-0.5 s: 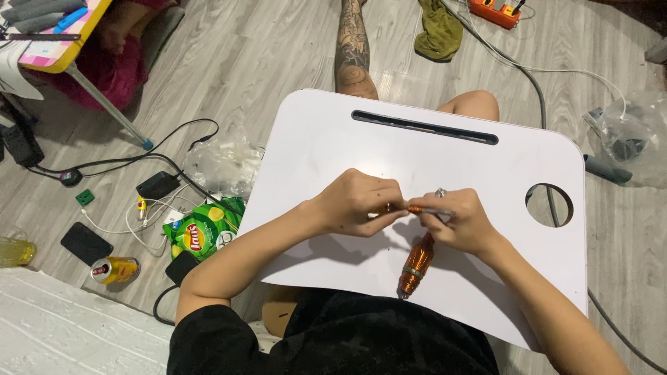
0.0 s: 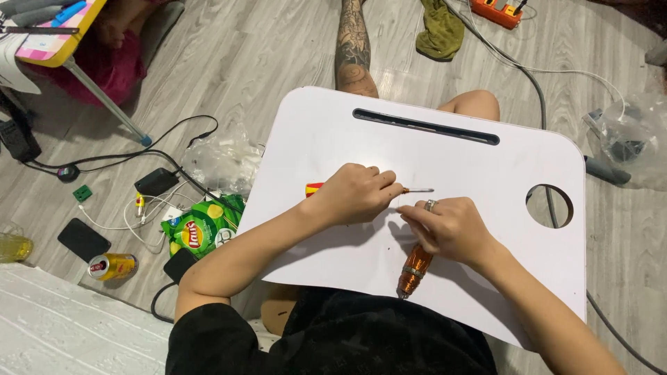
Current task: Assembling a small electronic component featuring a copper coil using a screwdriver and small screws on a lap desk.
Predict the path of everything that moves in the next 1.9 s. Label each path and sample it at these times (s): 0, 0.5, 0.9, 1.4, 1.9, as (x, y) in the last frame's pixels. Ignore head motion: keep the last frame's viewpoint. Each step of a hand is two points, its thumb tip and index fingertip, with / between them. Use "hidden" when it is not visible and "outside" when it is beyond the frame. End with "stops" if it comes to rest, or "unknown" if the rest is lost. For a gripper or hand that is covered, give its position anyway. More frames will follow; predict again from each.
red and yellow screwdriver: (367, 191) (362, 201) (386, 202) (366, 200) (385, 224)
left hand: (390, 187)/(386, 192) (385, 204)/(388, 207) (405, 198)/(399, 201) (387, 205)/(393, 205) (397, 192)/(399, 189)
right hand: (412, 213)/(405, 211) (412, 213)/(407, 209) (413, 208)/(405, 205) (412, 218)/(407, 207) (414, 200)/(405, 190)

